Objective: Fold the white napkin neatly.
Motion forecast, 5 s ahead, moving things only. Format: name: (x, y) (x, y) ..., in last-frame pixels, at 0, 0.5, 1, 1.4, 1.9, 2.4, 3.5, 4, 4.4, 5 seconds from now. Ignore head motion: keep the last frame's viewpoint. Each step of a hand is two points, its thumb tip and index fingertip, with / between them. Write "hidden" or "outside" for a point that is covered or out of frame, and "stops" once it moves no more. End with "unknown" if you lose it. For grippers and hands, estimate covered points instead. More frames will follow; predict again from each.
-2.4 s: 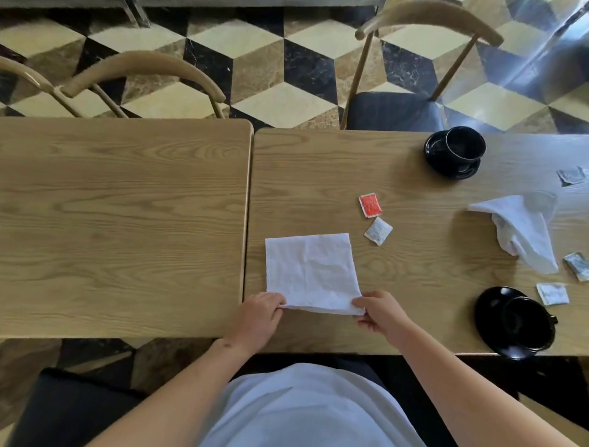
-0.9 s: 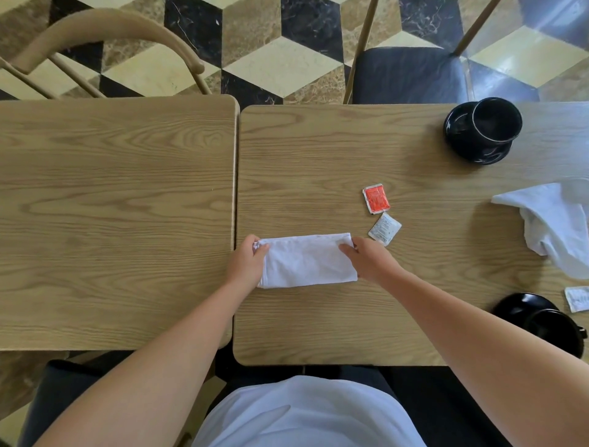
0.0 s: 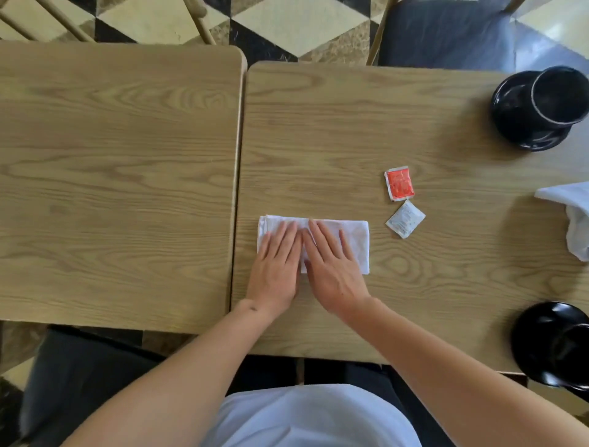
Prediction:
white cloth napkin: (313, 245) (311, 248) (311, 247) (312, 262) (324, 319) (321, 319) (320, 307) (319, 299) (317, 298) (314, 295)
left hand: (290, 260)/(295, 232) (298, 257)/(293, 226) (259, 258)/(238, 237) (311, 296)/(316, 306) (303, 317)/(305, 318) (300, 317)/(299, 325) (302, 305)/(307, 302) (291, 280)/(287, 285) (302, 308)/(306, 283) (308, 298)/(303, 266)
right hand: (313, 263)/(309, 233) (311, 252)/(309, 226) (344, 258)/(354, 225) (362, 272)/(367, 279) (338, 353)/(337, 349) (338, 327)/(338, 328) (331, 319)/(336, 303) (334, 298)/(344, 304) (333, 304)/(334, 279) (315, 292)/(316, 263)

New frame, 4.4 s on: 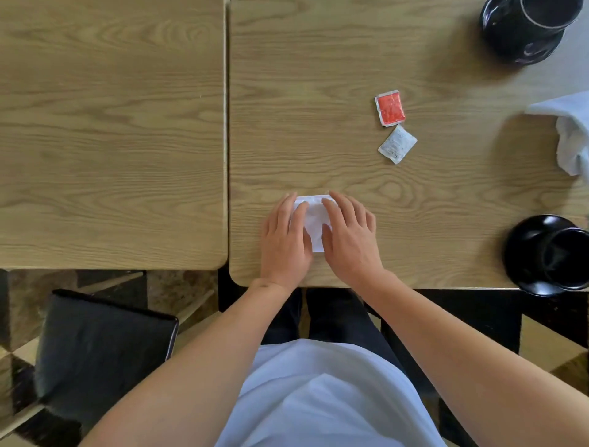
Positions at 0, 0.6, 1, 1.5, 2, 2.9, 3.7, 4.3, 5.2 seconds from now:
white cloth napkin: (313, 223) (310, 224) (308, 222) (313, 225) (324, 226) (456, 256) stops
white cloth napkin: (571, 127) (571, 127) (571, 127) (571, 127) (571, 127) (571, 127) (571, 127) (552, 130) (408, 120)
left hand: (299, 232)/(301, 208) (304, 225)/(298, 196) (304, 230)/(296, 196) (283, 224)/(268, 223) (307, 216)/(304, 218) (433, 242)/(435, 240) (524, 182)/(525, 183) outside/(587, 127) outside
right hand: (329, 227)/(329, 202) (311, 220)/(310, 192) (310, 222)/(309, 193) (338, 232)/(349, 236) (339, 234)/(348, 248) (477, 277)/(485, 279) (566, 192)/(566, 209) outside outside

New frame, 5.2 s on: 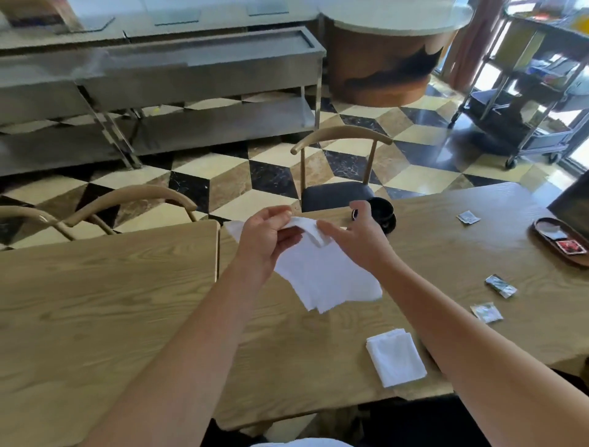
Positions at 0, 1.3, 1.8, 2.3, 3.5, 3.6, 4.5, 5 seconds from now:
white cloth napkin: (320, 267) (241, 297) (259, 272) (230, 218) (258, 303) (257, 298) (243, 297) (231, 210)
left hand: (290, 218)/(293, 212) (248, 218)/(232, 194) (215, 234)/(206, 225) (163, 159)/(148, 142) (247, 355)/(253, 370) (264, 354)/(273, 367) (208, 356)/(215, 360) (158, 186)/(167, 182)
right hand: (319, 218)/(346, 207) (230, 205)/(231, 223) (272, 222)/(268, 221) (281, 139)/(272, 134) (282, 382)/(285, 380) (268, 383)/(270, 374) (311, 290)/(313, 294) (308, 158)/(306, 161)

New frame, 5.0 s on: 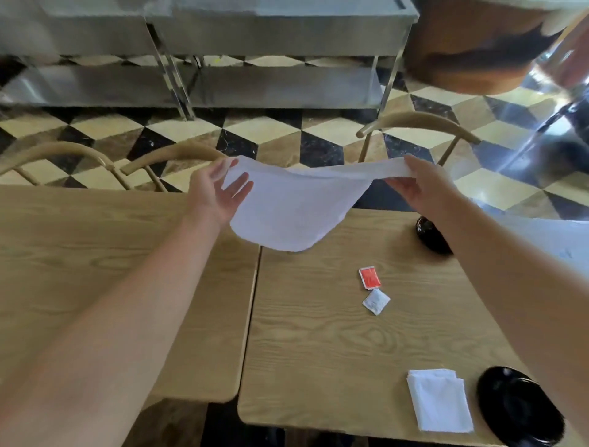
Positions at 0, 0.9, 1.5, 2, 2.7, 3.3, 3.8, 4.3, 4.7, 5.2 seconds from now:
white cloth napkin: (296, 201) (306, 301) (305, 328) (309, 306) (309, 285) (309, 286) (310, 289) (309, 285) (299, 243) (320, 179)
left hand: (228, 164)/(239, 161) (225, 349)/(231, 355) (221, 386)/(218, 399) (232, 319)/(231, 315) (246, 250)/(245, 251) (243, 249)/(244, 254) (328, 299)/(337, 306) (354, 305)/(355, 307) (321, 236)/(325, 236) (281, 142)/(286, 143)
right hand: (402, 159)/(398, 162) (393, 356)/(389, 360) (394, 402)/(394, 403) (387, 327)/(381, 324) (379, 263)/(378, 266) (372, 258)/(372, 262) (357, 258)/(359, 246) (361, 258)/(363, 260) (357, 223)/(363, 225) (352, 136)/(357, 146)

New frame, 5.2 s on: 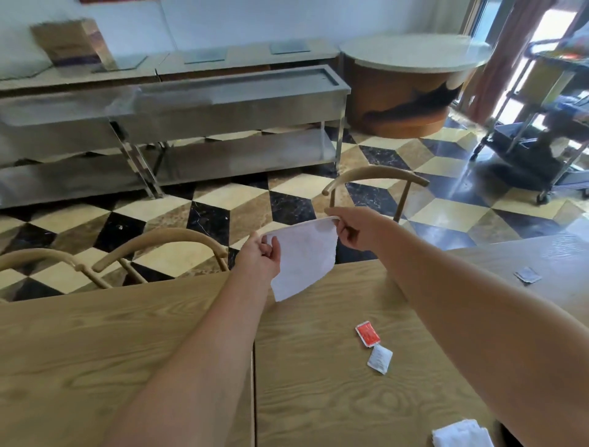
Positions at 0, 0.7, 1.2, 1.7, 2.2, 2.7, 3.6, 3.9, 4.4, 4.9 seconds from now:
white cloth napkin: (302, 256) (306, 273) (292, 218) (308, 343) (325, 432) (312, 386) (312, 367) (312, 367) (312, 370) (305, 383)
left hand: (260, 228)/(265, 228) (273, 232)/(276, 230) (256, 193)/(262, 196) (276, 390)/(274, 397) outside (284, 385)/(285, 386) (273, 336)/(272, 339) (275, 339)/(267, 344) (322, 408)/(330, 429) (305, 407)/(304, 405)
right hand: (323, 214)/(330, 221) (334, 217)/(337, 220) (327, 183)/(329, 189) (347, 393)/(356, 395) outside (348, 377)/(345, 379) (342, 330)/(346, 329) (341, 332)/(345, 333) (332, 337)/(328, 317) (341, 375)/(341, 373)

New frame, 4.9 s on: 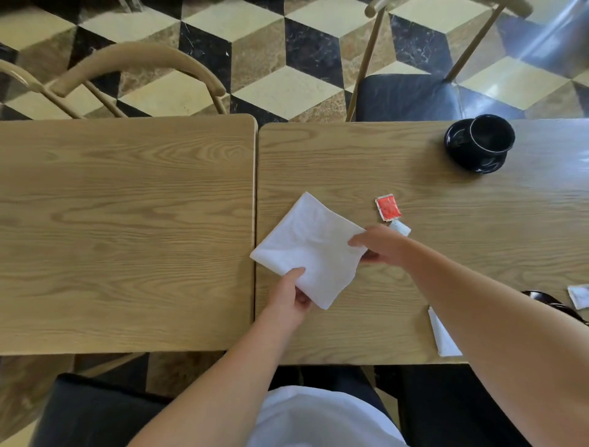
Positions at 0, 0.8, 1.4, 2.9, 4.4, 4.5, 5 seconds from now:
white cloth napkin: (311, 249) (316, 301) (313, 276) (318, 276) (332, 293) (331, 291) (334, 288)
left hand: (309, 271)/(307, 268) (273, 302)/(271, 302) (260, 285)/(264, 283) (326, 289)/(329, 289) (309, 307)/(313, 308) (308, 305)/(314, 304) (303, 307)/(321, 301)
right hand: (352, 246)/(351, 244) (345, 309)/(347, 308) (360, 288)/(356, 288) (344, 270)/(355, 274) (367, 297)/(358, 277) (373, 308)/(345, 275) (354, 308)/(346, 305)

